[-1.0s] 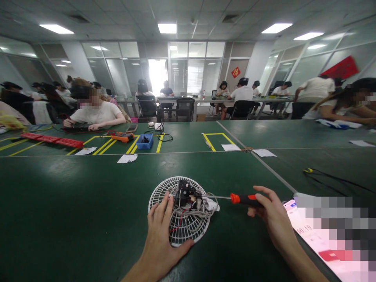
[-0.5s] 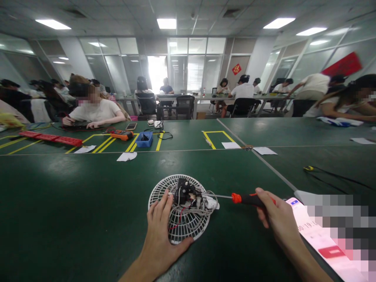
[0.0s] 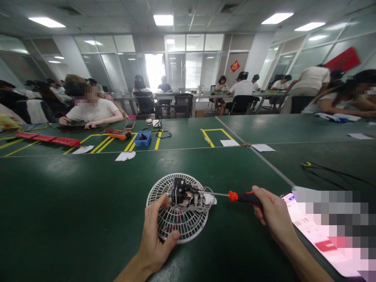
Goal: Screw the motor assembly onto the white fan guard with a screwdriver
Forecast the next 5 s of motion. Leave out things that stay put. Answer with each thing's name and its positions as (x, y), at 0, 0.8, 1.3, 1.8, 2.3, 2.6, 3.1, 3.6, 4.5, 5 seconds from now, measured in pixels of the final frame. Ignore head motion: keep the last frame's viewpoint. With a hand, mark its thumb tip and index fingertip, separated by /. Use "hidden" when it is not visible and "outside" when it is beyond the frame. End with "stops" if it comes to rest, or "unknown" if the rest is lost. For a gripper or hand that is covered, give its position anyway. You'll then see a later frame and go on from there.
white fan guard with motor assembly: (177, 207) (176, 215) stops
left hand: (175, 227)/(164, 196) (164, 202)/(166, 207) (163, 206)/(165, 205) stops
right hand: (251, 184)/(254, 203) (251, 187)/(249, 199) (251, 186)/(251, 202) (253, 185)/(247, 198) (252, 184)/(245, 189) (252, 184)/(246, 187) (256, 192)/(252, 184) (257, 203)/(261, 191) (258, 183)/(244, 185) (259, 189)/(251, 181)

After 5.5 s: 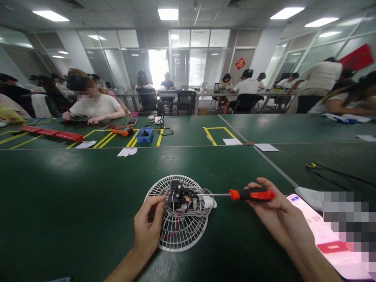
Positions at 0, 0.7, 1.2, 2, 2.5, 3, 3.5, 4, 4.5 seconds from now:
right hand: (266, 201)/(261, 181) (257, 184)/(248, 191) (263, 195)/(260, 184) (256, 195)/(261, 182) (258, 181)/(244, 184) (260, 196)/(255, 186) (260, 185)/(250, 187) (259, 188)/(253, 182) (261, 187)/(253, 185)

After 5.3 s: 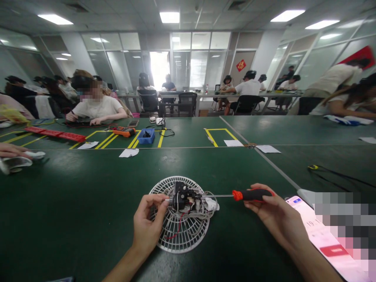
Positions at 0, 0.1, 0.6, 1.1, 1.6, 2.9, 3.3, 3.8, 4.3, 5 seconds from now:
left hand: (166, 202)/(162, 202) (166, 202)/(162, 200) (166, 200)/(159, 204) (165, 200)/(163, 198) (168, 201)/(171, 197) (166, 202)/(168, 200) stops
right hand: (261, 192)/(254, 187) (261, 188)/(253, 188) (261, 192)/(257, 187) (264, 184)/(253, 190) (266, 196)/(259, 184) (263, 192)/(253, 187) (254, 186)/(245, 193) (259, 191)/(252, 189) (256, 185)/(258, 188) (256, 192)/(252, 184)

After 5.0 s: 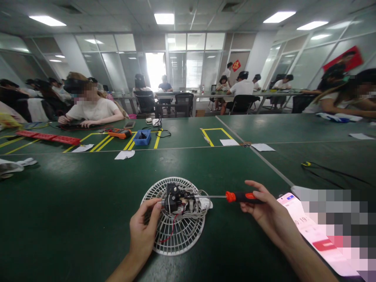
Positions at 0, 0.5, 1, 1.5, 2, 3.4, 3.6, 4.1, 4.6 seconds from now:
right hand: (250, 190)/(247, 182) (251, 183)/(243, 191) (259, 183)/(247, 188) (254, 188)/(248, 186) (243, 187)/(240, 191) (249, 188)/(245, 188) (251, 188)/(247, 185) (254, 188)/(247, 186) (252, 186)/(245, 188)

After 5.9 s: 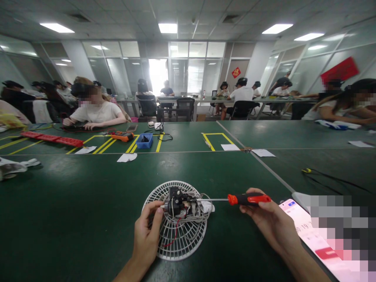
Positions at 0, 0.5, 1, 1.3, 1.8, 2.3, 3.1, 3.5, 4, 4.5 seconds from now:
right hand: (257, 199)/(250, 192) (256, 189)/(246, 194) (259, 195)/(248, 193) (254, 189)/(245, 195) (258, 196)/(249, 193) (260, 203)/(252, 193) (261, 200)/(253, 191) (260, 200)/(252, 191) (260, 207)/(255, 191) (265, 201)/(258, 191)

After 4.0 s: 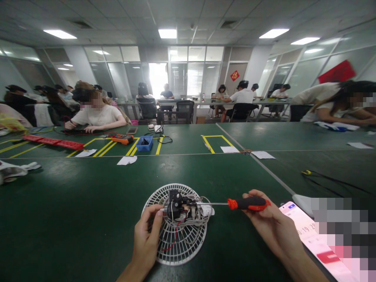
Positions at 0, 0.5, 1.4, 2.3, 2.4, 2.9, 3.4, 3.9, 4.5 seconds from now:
right hand: (259, 210)/(254, 193) (264, 204)/(257, 194) (271, 200)/(256, 194) (269, 196)/(256, 196) (266, 192)/(251, 197) (260, 197)/(252, 196) (256, 194)/(249, 195) (259, 202)/(250, 194) (260, 193)/(249, 195)

